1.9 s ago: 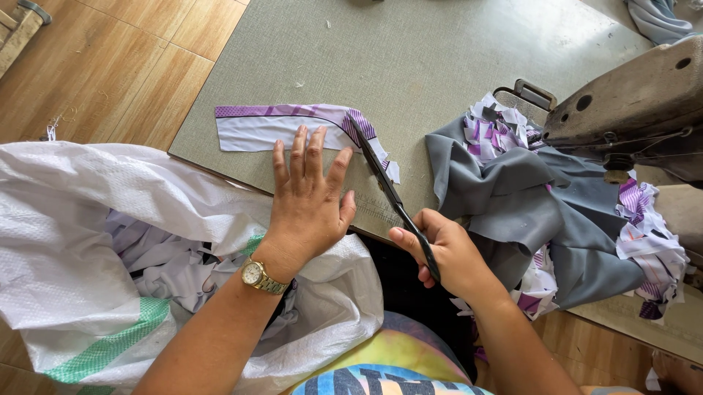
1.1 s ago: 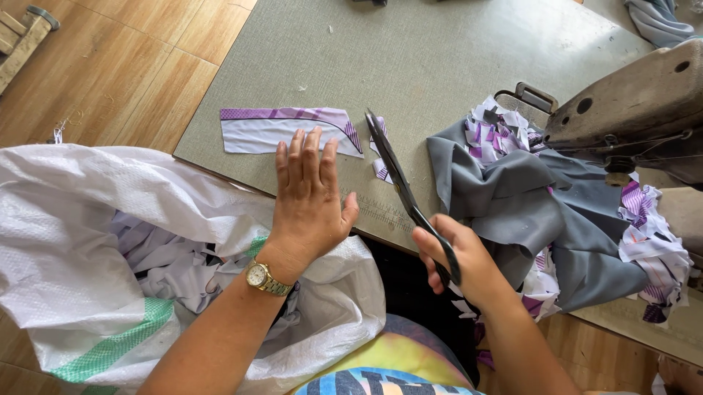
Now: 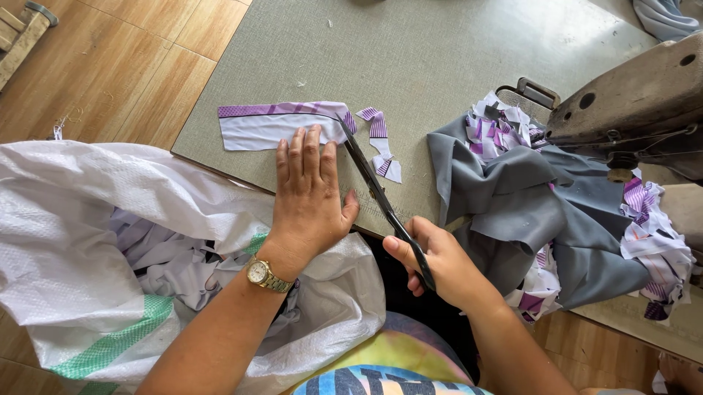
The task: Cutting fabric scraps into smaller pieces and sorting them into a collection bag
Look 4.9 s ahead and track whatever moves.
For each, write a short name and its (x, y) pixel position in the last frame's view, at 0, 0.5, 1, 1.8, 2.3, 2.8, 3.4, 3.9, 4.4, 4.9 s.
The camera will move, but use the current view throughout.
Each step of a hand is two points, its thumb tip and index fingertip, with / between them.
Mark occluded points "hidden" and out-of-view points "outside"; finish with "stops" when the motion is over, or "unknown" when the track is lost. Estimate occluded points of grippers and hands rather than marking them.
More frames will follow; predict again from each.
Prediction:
black-handled scissors: (383, 201) (383, 209) (389, 199) (384, 189) (372, 174) (389, 178) (387, 227) (372, 206) (364, 197) (374, 186)
left hand: (349, 199)/(332, 143) (349, 198)/(328, 139) (349, 197)/(331, 140) (347, 197)/(334, 142) (347, 197)/(334, 143) (347, 199)/(331, 141) (325, 191)/(306, 146) (325, 192)/(310, 151) stops
right hand: (387, 243)/(398, 254) (392, 254)/(403, 267) (388, 239)/(406, 248) (383, 227)/(399, 237) (371, 213)/(393, 223) (394, 216)/(405, 234) (398, 272)/(420, 284) (374, 250)/(399, 260) (363, 235)/(380, 248) (373, 224)/(391, 239)

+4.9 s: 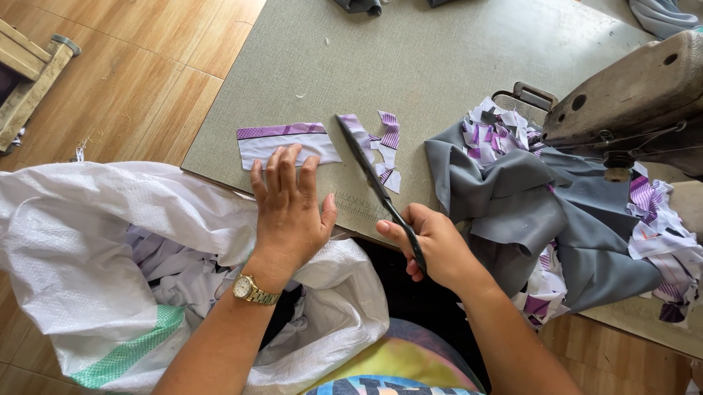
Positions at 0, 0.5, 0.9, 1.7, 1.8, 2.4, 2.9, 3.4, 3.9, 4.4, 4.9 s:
black-handled scissors: (379, 190) (395, 237) (368, 216) (354, 197) (358, 199) (381, 204) (395, 235) (386, 234) (362, 216) (357, 205) (348, 191)
white fabric strip with purple border: (286, 144) (290, 143) (288, 145) (284, 145) (284, 146) (312, 152) (294, 146) stops
left hand: (329, 200)/(315, 159) (330, 197)/(307, 152) (329, 202)/(306, 154) (329, 203)/(310, 160) (328, 204)/(310, 161) (317, 206)/(304, 166) (321, 201)/(292, 163) (320, 202)/(287, 160) (320, 207)/(291, 163) stops
right hand: (379, 227)/(397, 241) (406, 280)/(428, 290) (372, 255)/(390, 266) (354, 238)/(376, 248) (362, 240)/(383, 249) (385, 238)/(403, 255) (408, 274)/(430, 285) (396, 275)/(418, 283) (367, 258)/(383, 266) (359, 244)/(382, 253) (347, 230)/(372, 242)

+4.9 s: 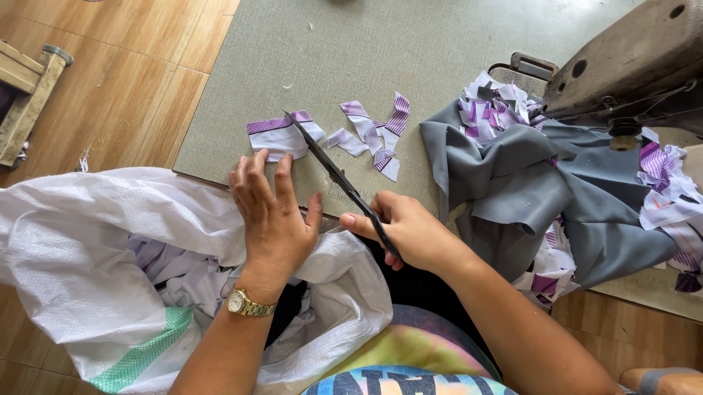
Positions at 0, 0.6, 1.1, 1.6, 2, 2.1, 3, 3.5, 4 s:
black-handled scissors: (342, 181) (377, 215) (339, 199) (342, 198) (324, 183) (323, 180) (345, 211) (338, 201) (322, 185)
white fabric strip with purple border: (281, 135) (274, 135) (268, 134) (273, 135) (268, 134) (265, 136) (272, 138) stops
left hand: (317, 197)/(288, 156) (318, 197)/(279, 154) (319, 197)/(280, 156) (319, 199)/(281, 156) (319, 199)/(281, 157) (319, 199)/(281, 157) (323, 196)/(271, 152) (321, 197)/(279, 157) (319, 197)/(280, 158)
right hand: (343, 220)/(370, 230) (391, 261)/(408, 267) (345, 242)/(368, 251) (349, 243)/(375, 246) (325, 221)/(355, 229) (326, 220)/(356, 225) (351, 253)/(374, 258) (345, 245)/(373, 247) (326, 224)/(358, 231)

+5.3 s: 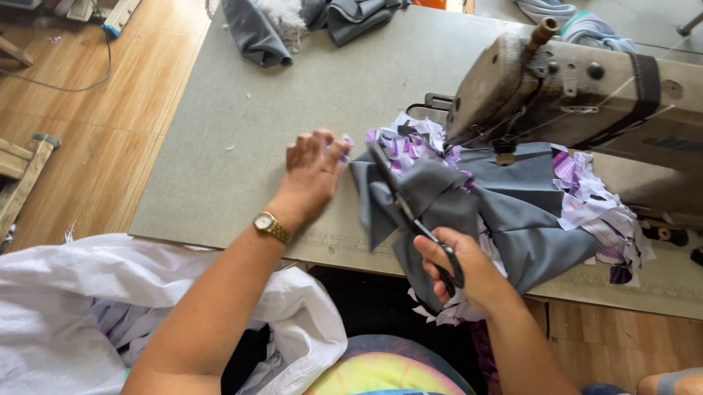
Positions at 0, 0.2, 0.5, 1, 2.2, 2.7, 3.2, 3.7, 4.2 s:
black-handled scissors: (405, 210) (401, 218) (407, 214) (412, 216) (419, 207) (415, 216) (391, 202) (389, 175) (387, 175)
bunch of small white and purple fabric snippets: (338, 149) (327, 134) (370, 142) (306, 151) (646, 204) hidden hidden hidden hidden
left hand: (340, 168)/(345, 156) (317, 126)/(326, 129) (350, 143)/(378, 141) (292, 152)/(303, 144) (621, 216)/(635, 187) (288, 275)/(291, 289) (232, 370)/(231, 367) (196, 345)/(205, 346) (251, 338)/(245, 310)
right hand: (418, 236)/(423, 255) (411, 244)/(421, 262) (420, 238)/(429, 259) (422, 240)/(432, 259) (438, 229)/(447, 246) (433, 245)/(444, 263) (406, 229)/(412, 225) (395, 226)/(415, 208) (396, 224)/(412, 208)

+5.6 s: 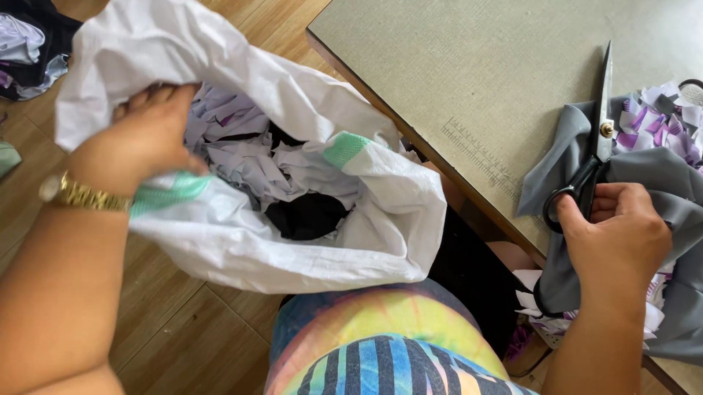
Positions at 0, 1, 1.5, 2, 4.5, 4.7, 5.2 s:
black-handled scissors: (602, 140) (601, 140) (602, 138) (604, 141) (594, 137) (595, 138) (603, 166)
white fabric scrap with purple and black edge: hidden hidden hidden (363, 211) outside outside (560, 10)
right hand: (565, 198)/(595, 195) (564, 198)/(592, 195) (563, 197)/(593, 195) (567, 199)/(596, 195) (544, 199)/(583, 191) (547, 198)/(586, 192) (604, 228)/(596, 230)

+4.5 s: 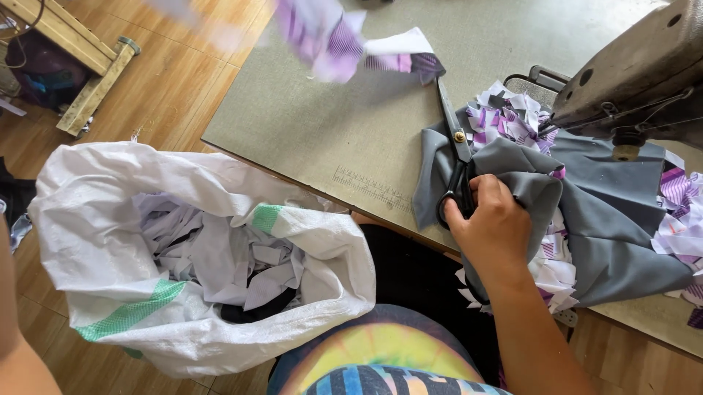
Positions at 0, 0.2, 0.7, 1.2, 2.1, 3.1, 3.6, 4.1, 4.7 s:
black-handled scissors: (460, 145) (461, 146) (458, 171) (400, 212) (404, 227) (352, 197) (339, 190) (443, 179) (427, 227)
white fabric scrap with purple and black edge: (379, 52) (377, 73) (375, 74) (328, 119) (360, 105) (356, 110) (355, 112) (351, 100) (323, 111)
narrow white and purple fabric offcut: hidden hidden hidden hidden hidden (294, 146) (266, 191) (239, 196) (239, 196)
left hand: (195, 57)/(178, 88) (272, 117)/(258, 130) (312, 152)/(304, 152) (247, 182)/(258, 159) (298, 155)/(296, 154) (294, 163)/(296, 167) (256, 201)/(257, 204) (374, 160)/(357, 126) (334, 146)/(326, 102)
right hand: (448, 206)/(473, 189) (449, 204)/(475, 189) (476, 220)/(477, 222) (425, 242)/(421, 254) (432, 256)/(428, 268) (359, 233)/(375, 239) (347, 224)/(365, 230) (468, 223)/(462, 233) (444, 268)/(452, 277)

